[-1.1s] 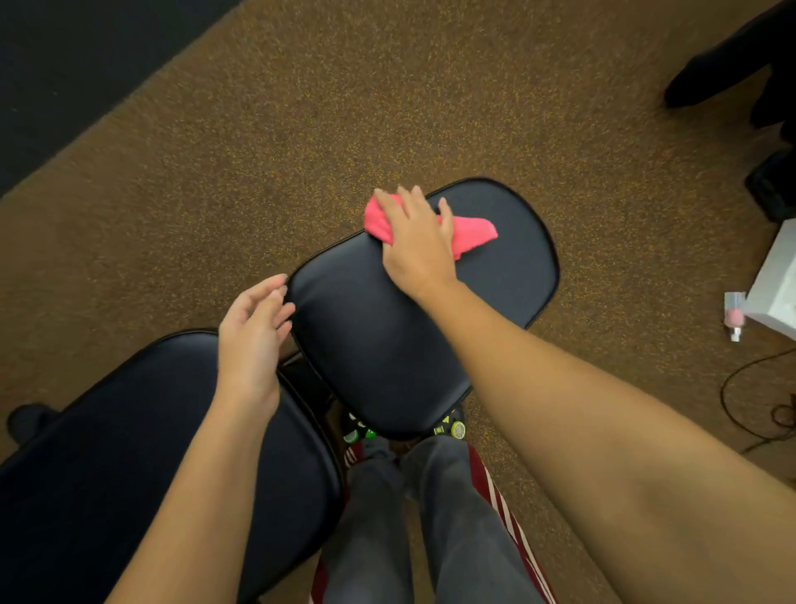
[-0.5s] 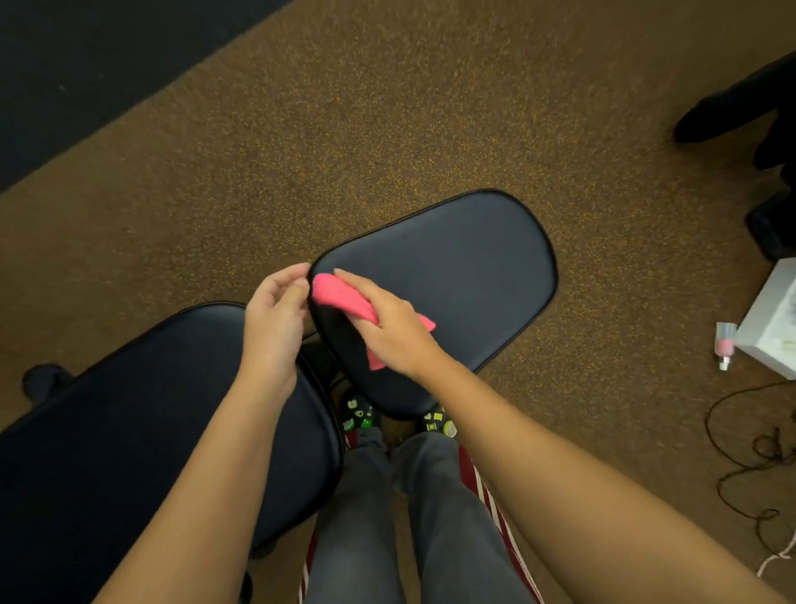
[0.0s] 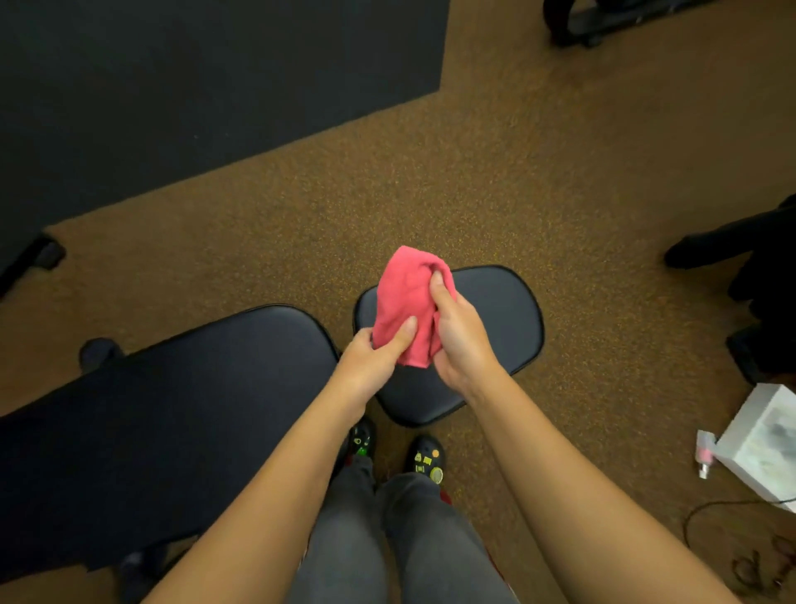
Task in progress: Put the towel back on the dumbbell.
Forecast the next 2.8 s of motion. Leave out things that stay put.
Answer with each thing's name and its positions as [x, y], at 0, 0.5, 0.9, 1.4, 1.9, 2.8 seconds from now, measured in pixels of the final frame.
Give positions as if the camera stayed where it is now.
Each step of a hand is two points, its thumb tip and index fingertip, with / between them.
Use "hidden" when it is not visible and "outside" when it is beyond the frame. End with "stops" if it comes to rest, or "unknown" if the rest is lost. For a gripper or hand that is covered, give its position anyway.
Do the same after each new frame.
pink towel: [408, 305] [170, 445] outside outside outside [176, 600]
left hand: [419, 316]/[401, 328] [165, 443]/[170, 425] outside outside outside outside
right hand: [433, 274]/[411, 278] [167, 403]/[184, 401] outside outside outside [176, 586]/[174, 564]

